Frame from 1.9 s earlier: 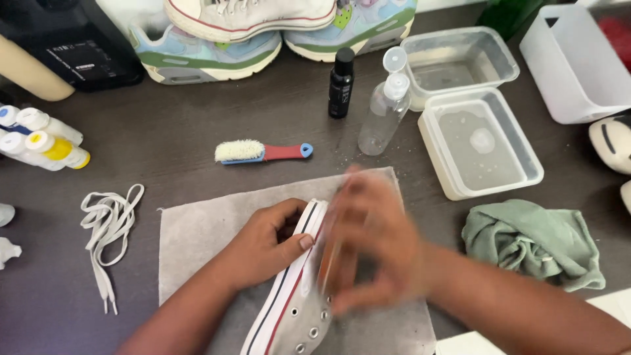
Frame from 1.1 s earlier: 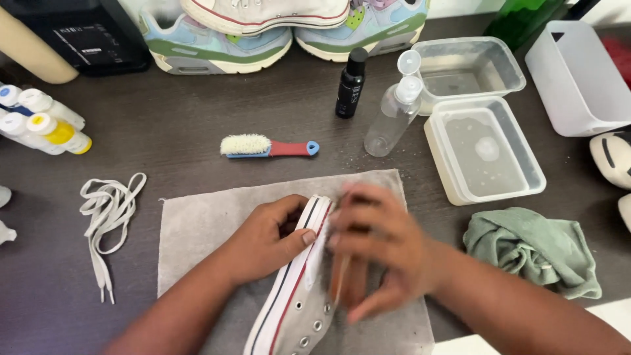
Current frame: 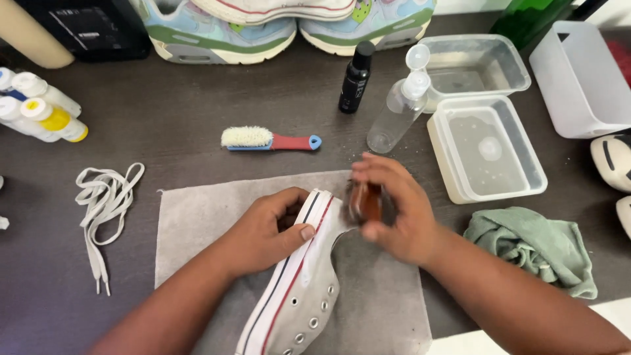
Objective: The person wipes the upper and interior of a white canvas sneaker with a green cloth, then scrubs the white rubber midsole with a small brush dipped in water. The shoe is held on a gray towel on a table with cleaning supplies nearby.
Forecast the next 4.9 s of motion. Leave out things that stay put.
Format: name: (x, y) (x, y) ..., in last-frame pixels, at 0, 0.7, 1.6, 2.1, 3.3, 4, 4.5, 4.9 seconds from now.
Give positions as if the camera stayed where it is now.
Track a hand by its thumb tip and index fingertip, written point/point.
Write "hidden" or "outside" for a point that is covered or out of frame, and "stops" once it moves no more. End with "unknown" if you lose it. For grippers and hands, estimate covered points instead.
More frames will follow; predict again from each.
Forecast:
brown wooden scrub brush: (364, 203) (355, 200) (344, 229) (358, 202) (340, 238) (338, 234) (359, 198) (349, 220)
left hand: (312, 222)/(319, 207) (318, 226)/(323, 213) (320, 230)/(321, 216) (319, 229)/(320, 218) (318, 226)/(321, 210) (319, 227)/(318, 219) stops
right hand: (370, 255)/(353, 182) (375, 243)/(351, 169) (342, 291)/(325, 223) (351, 242)/(343, 189) (336, 302)/(322, 245) (336, 296)/(324, 240) (348, 232)/(348, 186) (342, 272)/(336, 220)

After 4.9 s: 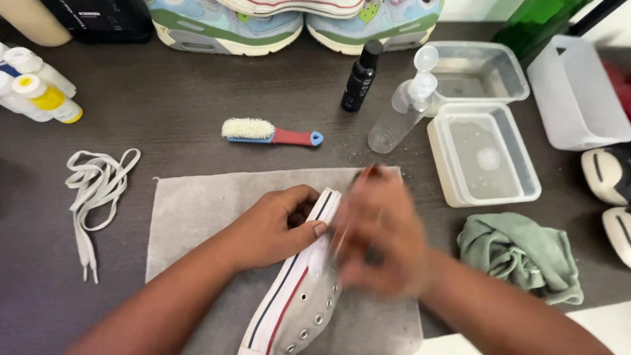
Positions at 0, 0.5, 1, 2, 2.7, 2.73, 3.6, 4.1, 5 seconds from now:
brown wooden scrub brush: (356, 217) (359, 211) (360, 211) (361, 210) (356, 217) (345, 235) (364, 199) (349, 226) (362, 197)
right hand: (347, 268)/(343, 216) (342, 272)/(338, 219) (347, 256)/(348, 202) (350, 248)/(344, 197) (350, 270)/(344, 211) (342, 298)/(331, 239) (359, 243)/(352, 189) (352, 281)/(341, 218) (364, 233)/(353, 175)

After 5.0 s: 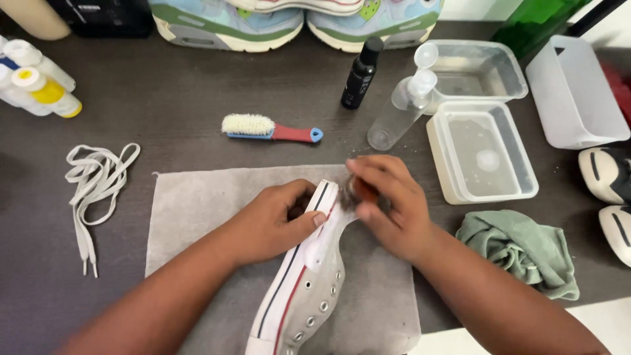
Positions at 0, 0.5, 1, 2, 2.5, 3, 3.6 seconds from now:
brown wooden scrub brush: (361, 192) (352, 220) (360, 197) (354, 208) (363, 197) (347, 221) (347, 218)
right hand: (363, 228)/(352, 171) (360, 271)/(342, 196) (362, 234)/(349, 182) (342, 258)/(340, 204) (346, 234)/(351, 185) (336, 283)/(339, 229) (329, 273)/(337, 218)

